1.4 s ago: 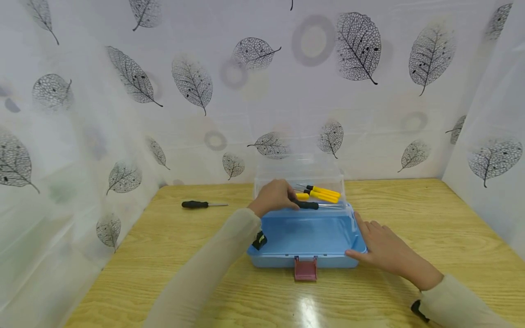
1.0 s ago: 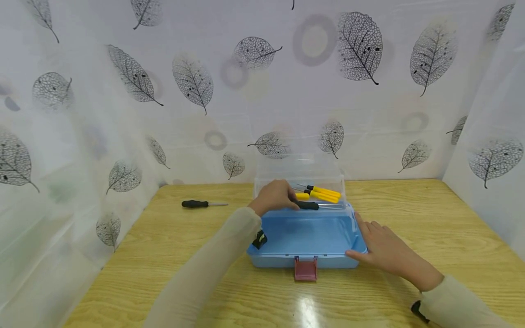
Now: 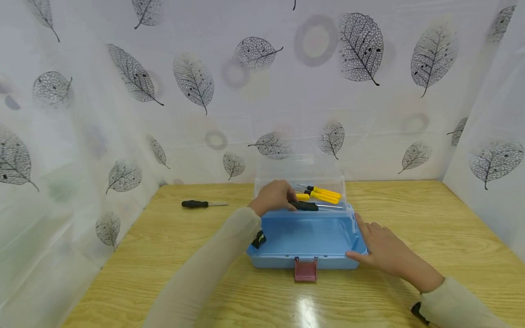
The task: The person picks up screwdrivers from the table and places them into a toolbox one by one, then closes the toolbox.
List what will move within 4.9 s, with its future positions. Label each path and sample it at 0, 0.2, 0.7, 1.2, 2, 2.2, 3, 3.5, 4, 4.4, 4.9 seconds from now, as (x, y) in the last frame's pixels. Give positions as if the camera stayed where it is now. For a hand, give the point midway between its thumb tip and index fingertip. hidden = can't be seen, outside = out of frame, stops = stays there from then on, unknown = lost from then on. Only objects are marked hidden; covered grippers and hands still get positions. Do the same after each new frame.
left hand: (297, 209) (296, 209) (295, 210) (295, 210) (290, 210) (289, 210) (284, 203) (277, 197) (266, 190) (252, 189) (231, 187)

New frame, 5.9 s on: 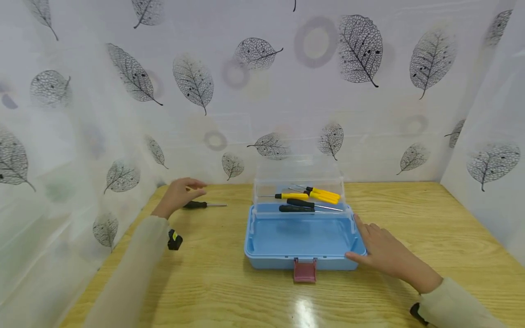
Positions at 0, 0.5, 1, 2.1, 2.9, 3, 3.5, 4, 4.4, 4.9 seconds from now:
left hand: (205, 189) (201, 192) (198, 195) (198, 201) (195, 203) (195, 203) (194, 206) stops

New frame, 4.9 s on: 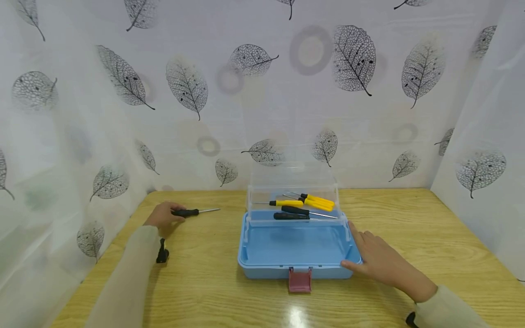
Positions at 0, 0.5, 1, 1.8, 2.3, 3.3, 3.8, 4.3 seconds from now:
black-handled screwdriver: (194, 212) (193, 212) (193, 212) (192, 214) (192, 213) (192, 207) (196, 206) (202, 205)

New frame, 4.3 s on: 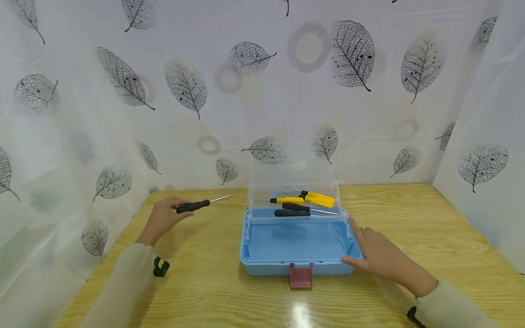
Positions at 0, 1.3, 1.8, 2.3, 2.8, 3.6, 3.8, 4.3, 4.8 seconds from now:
black-handled screwdriver: (203, 203) (223, 201) (235, 200) (248, 199) (257, 202) (267, 201) (270, 201) (271, 204) (274, 204)
left hand: (191, 210) (211, 206) (222, 204) (235, 203) (245, 205) (255, 204) (258, 204) (259, 207) (262, 207)

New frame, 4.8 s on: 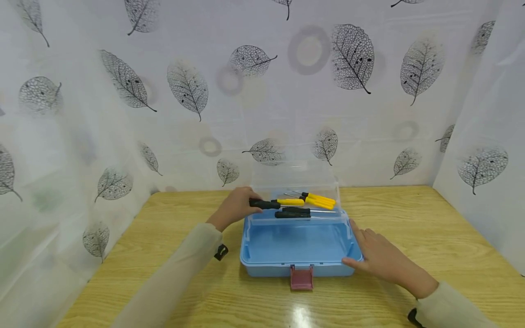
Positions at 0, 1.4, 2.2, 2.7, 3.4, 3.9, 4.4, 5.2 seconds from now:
left hand: (262, 208) (266, 208) (267, 211) (266, 212) (266, 211) (264, 208) (255, 204) (239, 215)

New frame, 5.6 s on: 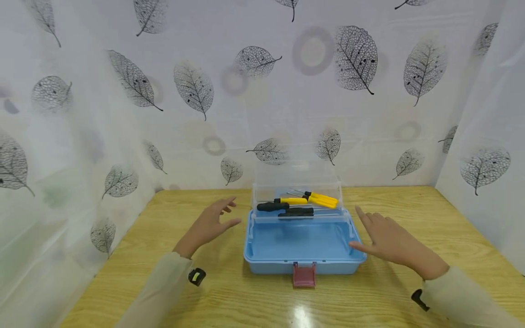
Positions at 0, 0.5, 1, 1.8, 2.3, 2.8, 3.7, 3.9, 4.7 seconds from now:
left hand: (238, 208) (236, 196) (242, 195) (251, 200) (252, 201) (252, 202) (249, 202) (250, 202) (253, 197)
right hand: (353, 227) (351, 202) (350, 191) (340, 191) (336, 192) unknown

